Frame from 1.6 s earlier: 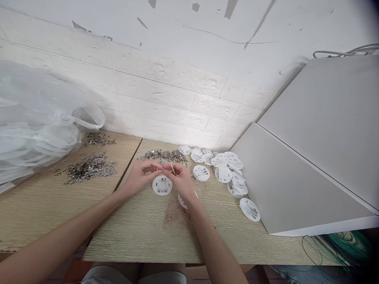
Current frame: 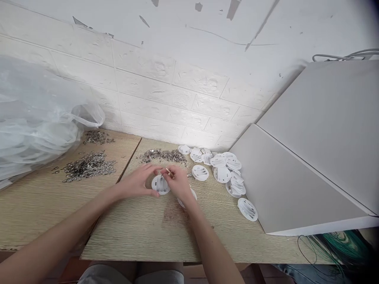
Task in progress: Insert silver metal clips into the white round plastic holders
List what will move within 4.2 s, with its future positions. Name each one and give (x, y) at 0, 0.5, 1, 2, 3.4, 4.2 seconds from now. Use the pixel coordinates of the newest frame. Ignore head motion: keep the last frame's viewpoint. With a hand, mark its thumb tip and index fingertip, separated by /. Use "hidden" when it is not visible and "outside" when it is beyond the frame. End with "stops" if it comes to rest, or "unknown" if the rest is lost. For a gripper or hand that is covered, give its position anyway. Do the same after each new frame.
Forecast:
white round plastic holder: (160, 185) (162, 177) (158, 173) (159, 171) (154, 169) (156, 173)
thin pale stick: (169, 171) (172, 168) (175, 167) (180, 167) hidden hidden
left hand: (160, 194)/(165, 170) (162, 183)/(162, 163) (158, 165)/(162, 163) (158, 163)/(165, 164) (154, 158)/(161, 163) (157, 163)/(162, 170)
right hand: (166, 173)/(161, 174) (167, 170)/(163, 170) (169, 167)/(166, 166) (173, 164)/(170, 166) (167, 171)/(163, 172) (167, 173)/(164, 178)

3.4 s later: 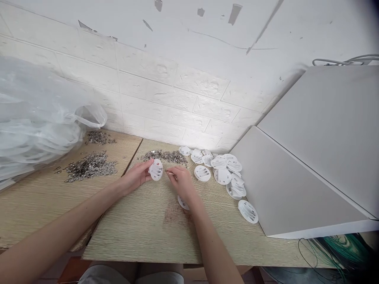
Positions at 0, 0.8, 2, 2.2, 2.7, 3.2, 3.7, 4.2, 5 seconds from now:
white round plastic holder: (156, 170) (157, 174) (157, 171) (157, 172) (158, 174) (158, 174) (159, 174) stops
left hand: (155, 159)/(162, 164) (158, 164)/(163, 171) (156, 160)/(162, 168) (157, 160)/(163, 169) (158, 164)/(163, 171) (158, 164)/(161, 172) (159, 164)/(163, 173) (160, 164)/(164, 172) (162, 167)/(165, 172)
right hand: (168, 172)/(164, 173) (168, 174)/(165, 180) (170, 172)/(170, 181) stops

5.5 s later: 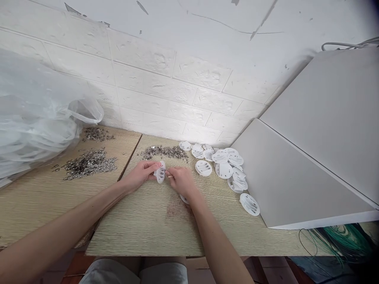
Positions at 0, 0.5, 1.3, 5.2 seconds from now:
left hand: (162, 163)/(166, 170) (162, 161)/(167, 167) (163, 166)/(169, 161) (118, 135)/(119, 132)
right hand: (169, 173)/(169, 178) (170, 171)/(172, 178) (170, 166)/(165, 164) (167, 168)/(167, 173)

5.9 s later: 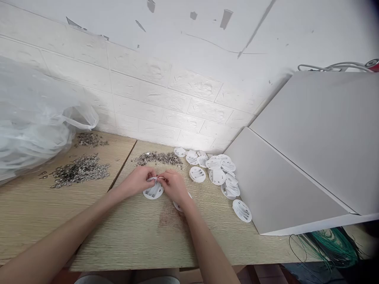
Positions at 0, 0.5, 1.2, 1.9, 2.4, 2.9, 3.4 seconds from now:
white round plastic holder: (153, 189) (136, 201) (136, 201) (136, 209) (147, 186) (147, 182) (150, 174)
slim metal hand tool: (162, 178) (163, 175) (164, 175) (161, 176) (170, 174) (167, 176) (166, 176)
left hand: (155, 181)/(154, 182) (139, 189)/(142, 197) (139, 194)/(142, 202) (137, 198)/(142, 205) (158, 179)/(159, 182) (157, 171)/(161, 176) (158, 170)/(159, 170)
right hand: (158, 179)/(157, 182) (165, 172)/(162, 174) (165, 173)/(162, 176) (161, 176)/(159, 178) (167, 172)/(165, 175) (166, 173)/(163, 177) (165, 175)/(162, 177)

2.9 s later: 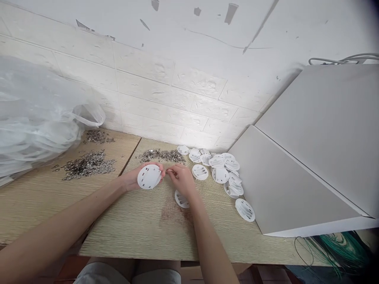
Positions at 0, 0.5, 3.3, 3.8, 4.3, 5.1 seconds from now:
white round plastic holder: (149, 177) (152, 168) (194, 182) (193, 193) (198, 197) (223, 225)
white round plastic holder: (182, 199) (182, 199) (182, 199) (182, 199) (182, 193) (178, 185)
thin pale stick: hidden hidden (213, 179) (212, 200) (217, 205) (237, 219)
right hand: (168, 170)/(166, 173) (168, 171)/(165, 174) (205, 177)/(203, 178) (203, 194)/(205, 196) (208, 200)/(209, 200) (229, 215)/(226, 213)

